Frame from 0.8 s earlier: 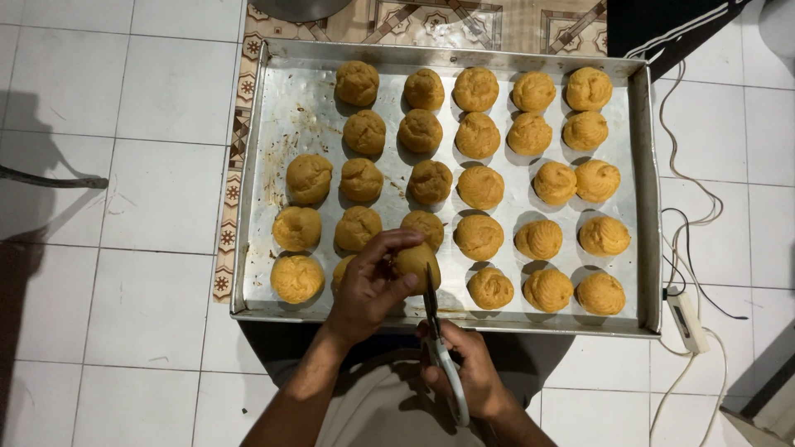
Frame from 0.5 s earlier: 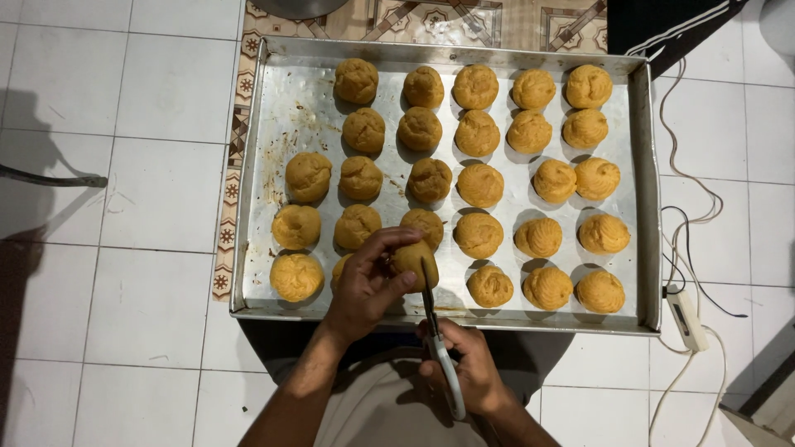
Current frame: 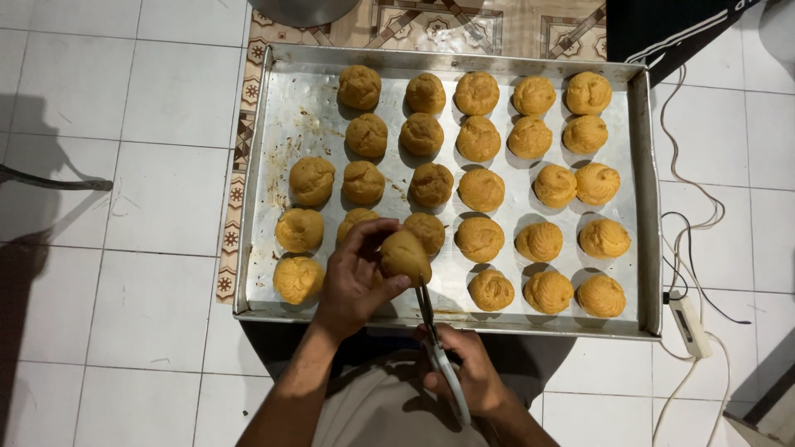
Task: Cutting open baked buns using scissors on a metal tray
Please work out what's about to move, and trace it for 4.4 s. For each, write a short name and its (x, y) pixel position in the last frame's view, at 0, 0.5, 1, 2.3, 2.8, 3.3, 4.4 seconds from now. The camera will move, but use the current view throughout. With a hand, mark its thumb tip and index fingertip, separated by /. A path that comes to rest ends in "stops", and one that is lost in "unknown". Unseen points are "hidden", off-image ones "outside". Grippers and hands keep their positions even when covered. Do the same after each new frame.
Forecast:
golden baked bun: (405, 258) (411, 266) (414, 265) (404, 250) (409, 252) (417, 264) (389, 244)
left hand: (408, 280)/(395, 226) (413, 287)/(406, 239) (417, 287)/(409, 243) (403, 278)/(390, 218) (412, 273)/(400, 221) (419, 290)/(414, 236) (386, 268)/(373, 213)

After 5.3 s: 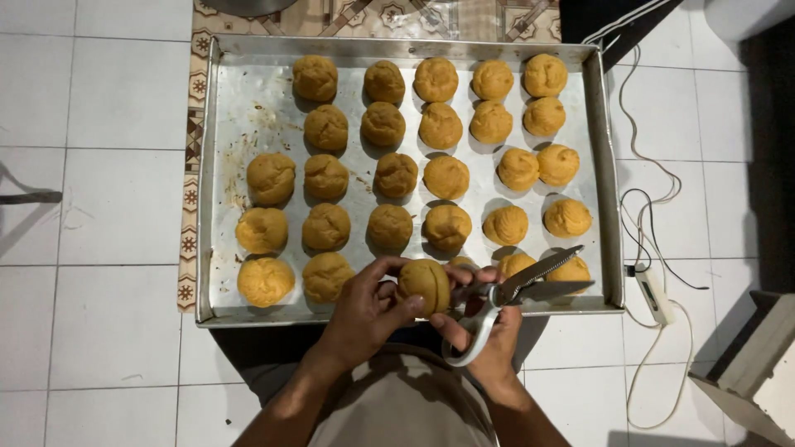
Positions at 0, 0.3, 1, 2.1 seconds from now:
left hand: (423, 299)/(417, 272) (410, 289)/(417, 273) (404, 280)/(420, 279) (407, 282)/(421, 288)

